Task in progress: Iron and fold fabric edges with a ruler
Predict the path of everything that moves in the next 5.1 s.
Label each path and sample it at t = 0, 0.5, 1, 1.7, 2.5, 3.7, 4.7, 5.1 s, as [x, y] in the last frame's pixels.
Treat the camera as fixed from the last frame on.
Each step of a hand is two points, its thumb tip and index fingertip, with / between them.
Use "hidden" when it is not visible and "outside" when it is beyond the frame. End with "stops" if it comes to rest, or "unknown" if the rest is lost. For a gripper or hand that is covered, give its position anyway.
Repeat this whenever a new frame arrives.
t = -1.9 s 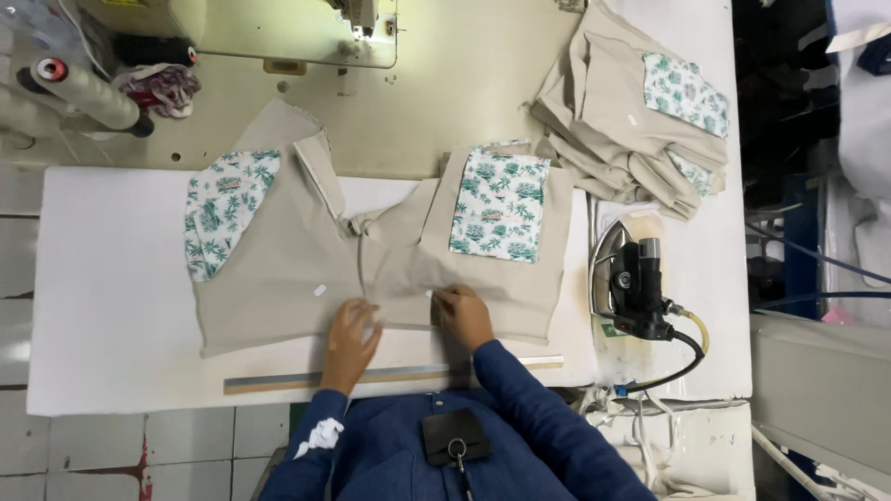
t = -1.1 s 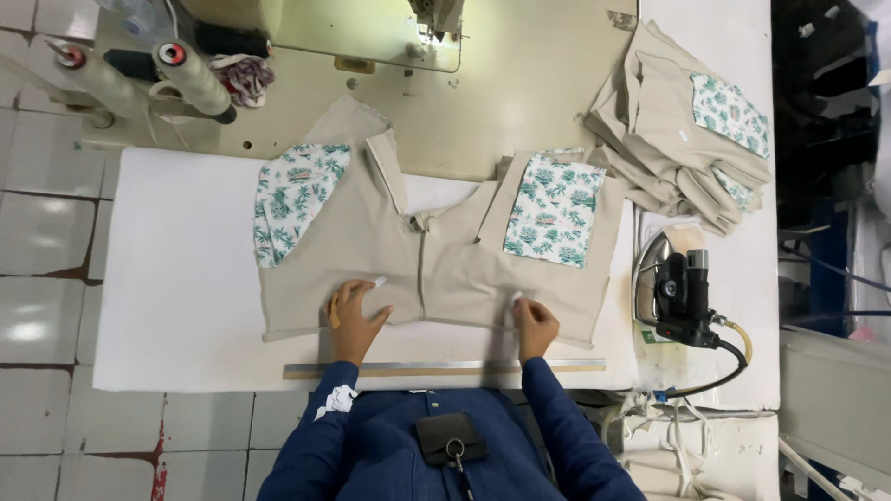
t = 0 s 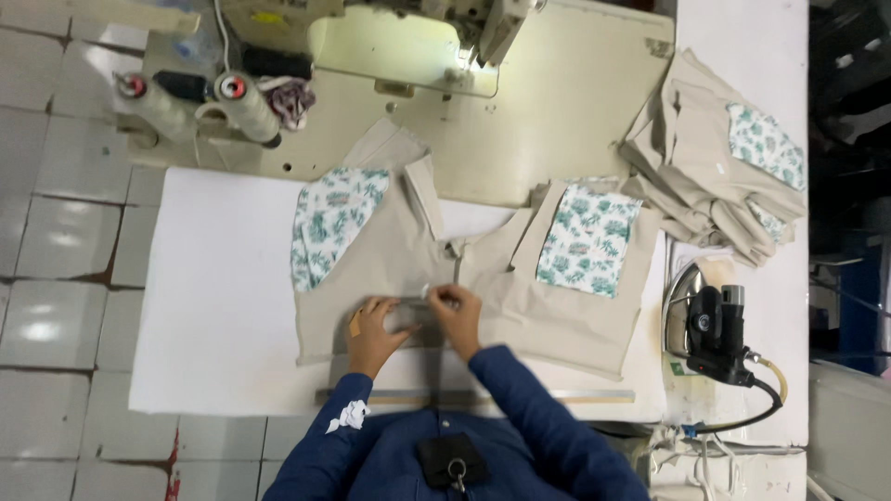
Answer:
beige shorts with floral pockets: [462, 276] [463, 270] [469, 262] [444, 227] [483, 292] [459, 294] [553, 265] [526, 265]
steam iron: [707, 326] [707, 326] [707, 326] [707, 326] [707, 326] [587, 250] [712, 324] [712, 324]
left hand: [417, 329]/[402, 305] [362, 199]/[367, 178] [401, 172]/[397, 156] [489, 333]/[480, 323] [450, 335]/[451, 328] [421, 343]/[370, 340] [598, 337]/[573, 286] [431, 346]/[427, 332]
right hand: [419, 307]/[424, 307] [590, 230]/[593, 196] [579, 232]/[593, 212] [497, 346]/[503, 332] [668, 320]/[697, 308] [589, 218]/[607, 245] [630, 348]/[627, 343] [554, 332]/[550, 321]

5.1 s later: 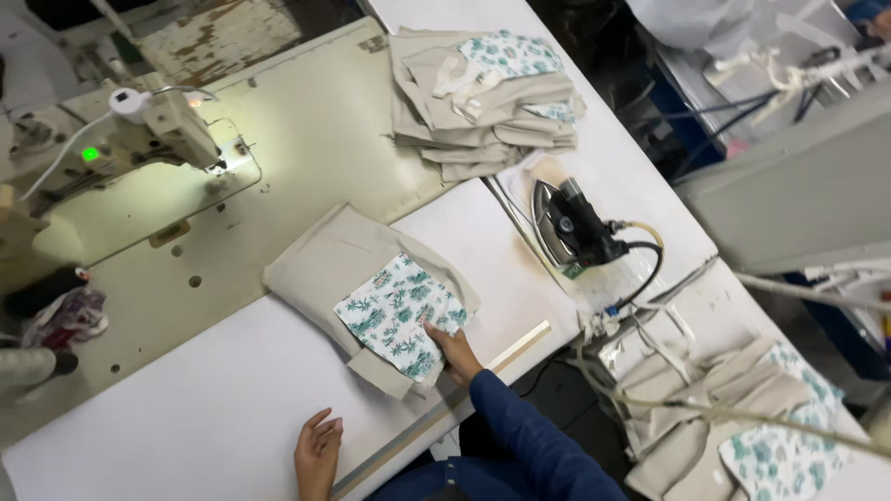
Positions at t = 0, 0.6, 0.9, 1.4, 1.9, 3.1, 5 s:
beige shorts with floral pockets: [373, 299] outside outside [755, 429] hidden hidden hidden
stack of beige shorts: [480, 100] [480, 100] [480, 100] [480, 100] [480, 100] [475, 99] [388, 346]
left hand: [340, 429]/[334, 418] [416, 379]/[412, 365] [430, 390]/[426, 370] [390, 360]/[385, 347] [414, 302]/[403, 285] [411, 306]/[402, 290] unknown
right hand: [429, 336]/[432, 325] outside outside [547, 437]/[546, 447] [455, 131]/[460, 97] [493, 134]/[493, 129] [421, 291]/[436, 263]

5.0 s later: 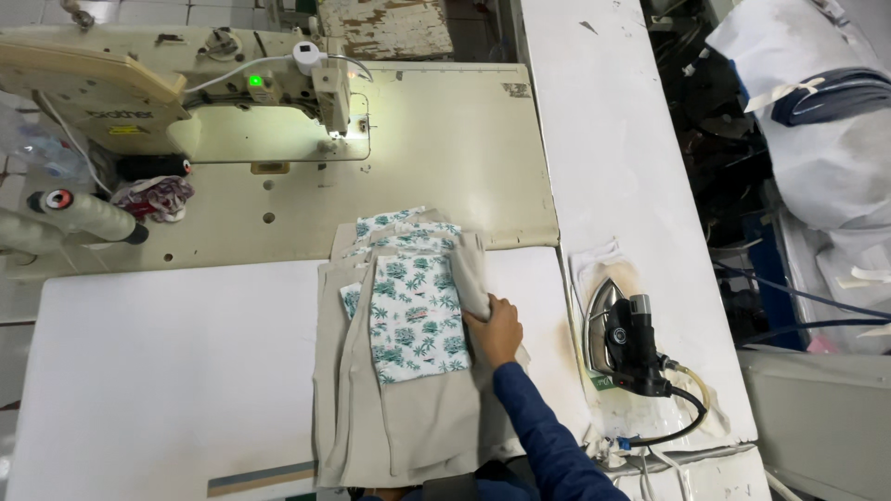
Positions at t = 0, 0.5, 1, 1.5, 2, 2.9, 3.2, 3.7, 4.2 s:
stack of beige shorts: [406, 355] [404, 349] [406, 332] [396, 332] [247, 353] [94, 401] [80, 392] stops
beige shorts with floral pockets: hidden hidden hidden hidden hidden hidden [51, 400] [85, 395] [367, 369]
right hand: [463, 323]/[488, 304] [452, 324]/[459, 293] [467, 297]/[483, 271] [448, 313]/[437, 312] [170, 370]/[220, 323] [96, 367]/[144, 317] [57, 444]/[103, 441] [168, 385]/[166, 375] [520, 445]/[527, 404]

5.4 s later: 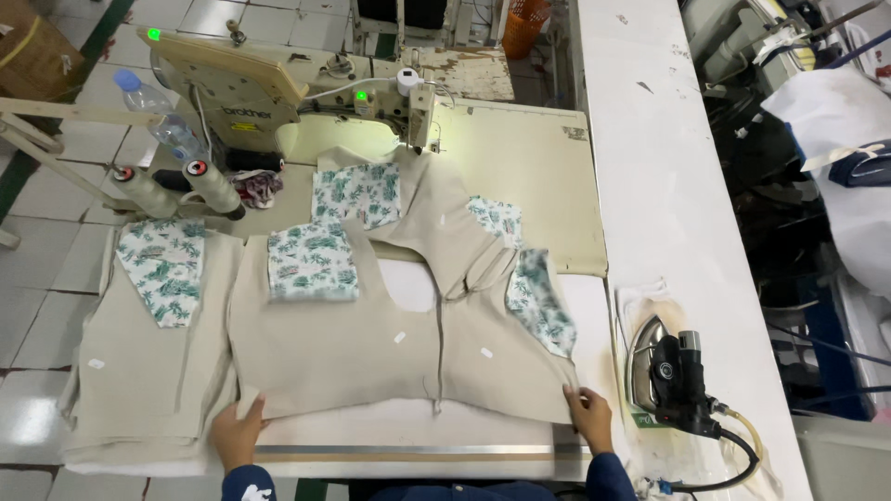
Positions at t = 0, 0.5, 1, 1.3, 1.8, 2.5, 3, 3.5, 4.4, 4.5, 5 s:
steam iron: [668, 376] [668, 376] [668, 376] [668, 376] [668, 376] [668, 376] [668, 376] [667, 382] [546, 447] [526, 443] [519, 445]
long metal ruler: [418, 452] [418, 452] [418, 452] [418, 452] [459, 437] [410, 404] [401, 413] [414, 411] [413, 403] [423, 404] [438, 406]
left hand: [262, 394]/[248, 413] [245, 399]/[243, 403] [427, 390]/[439, 370] [444, 453]/[448, 418] [434, 438]/[427, 442] [524, 452]/[534, 436] [547, 437]/[552, 440] [547, 434]/[550, 438] [474, 423]/[467, 421] [460, 422]/[452, 418] [433, 422]/[430, 421]
right hand: [567, 388]/[573, 411] [577, 409]/[573, 384] [426, 429]/[434, 387] [466, 481]/[451, 458] [534, 453]/[535, 449] [566, 439]/[569, 432] [573, 441]/[571, 430] [685, 351]/[673, 374] [531, 471]/[556, 470] [512, 467]/[539, 467] [505, 463]/[528, 467]

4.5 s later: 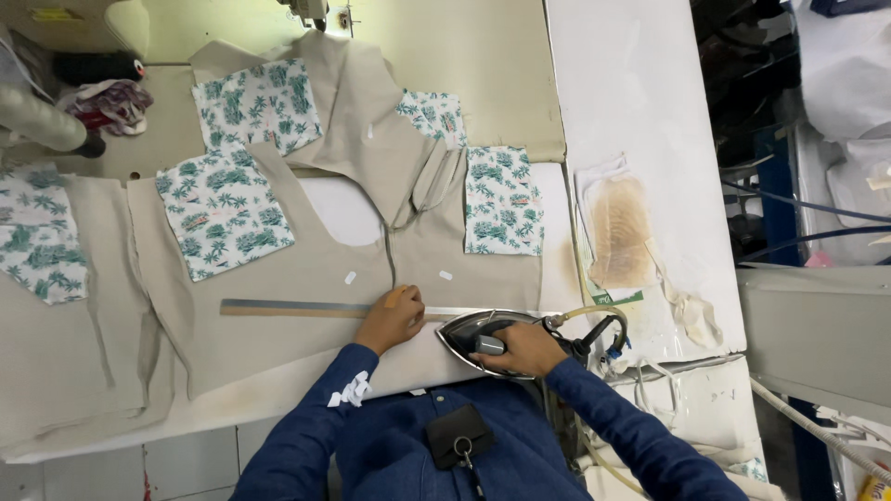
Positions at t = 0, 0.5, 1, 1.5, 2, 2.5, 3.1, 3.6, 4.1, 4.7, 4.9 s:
steam iron: [490, 342] [477, 347] [443, 352] [401, 349] [355, 351] [291, 362] [226, 375] [205, 382] [192, 377] [129, 397] [111, 405]
long metal ruler: [390, 312] [395, 313] [402, 317] [383, 319] [387, 317] [385, 316] [364, 321] [338, 330] [328, 330] [324, 328] [316, 332]
left hand: [425, 331]/[416, 329] [397, 337]/[393, 337] [400, 326]/[399, 330] [357, 343]/[352, 341] [320, 354]/[311, 356] [290, 362]/[282, 365] [237, 364]/[238, 357] [197, 384]/[201, 384] [210, 398]/[201, 374] [209, 388]/[197, 392] [197, 390]/[190, 396]
right hand: [479, 368]/[505, 362] [471, 366]/[494, 363] [438, 370]/[465, 367] [399, 370]/[432, 363] [362, 383]/[395, 370] [309, 392]/[346, 378] [265, 396]/[307, 380] [272, 399]/[311, 383] [271, 397]/[309, 382] [227, 417]/[273, 396] [213, 421]/[260, 399]

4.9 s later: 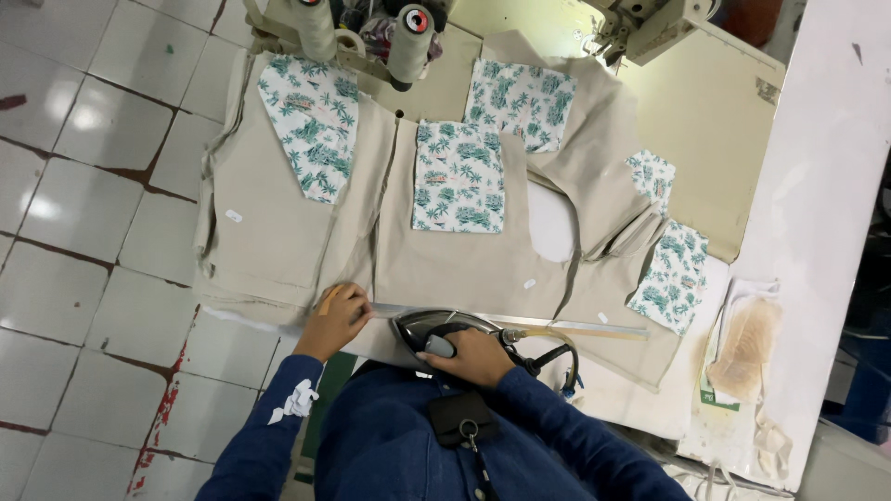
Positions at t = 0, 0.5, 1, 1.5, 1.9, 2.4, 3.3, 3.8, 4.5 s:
steam iron: [445, 342] [411, 334] [395, 323] [619, 401] [733, 421] [750, 371] [760, 364] stops
long metal ruler: [494, 320] [500, 319] [500, 319] [498, 320] [518, 318] [539, 382] hidden hidden [700, 406]
beige shorts with floral pockets: [543, 246] [543, 246] [543, 246] [543, 246] [543, 246] [543, 246] [547, 245] [544, 240] [604, 308]
left hand: [374, 322]/[365, 324] [340, 292]/[343, 293] [305, 299]/[305, 297] [511, 322]/[512, 319] [533, 332]/[526, 325] [556, 406]/[564, 384] [404, 253]/[409, 250] [400, 236]/[407, 235] [701, 246]/[681, 227]
right hand: [422, 367]/[446, 361] [384, 362]/[410, 352] [362, 353]/[392, 350] [623, 390]/[617, 421] [757, 394]/[729, 422] [786, 350]/[782, 370] [473, 214]/[460, 196] [501, 272]/[501, 253] [654, 405]/[644, 389]

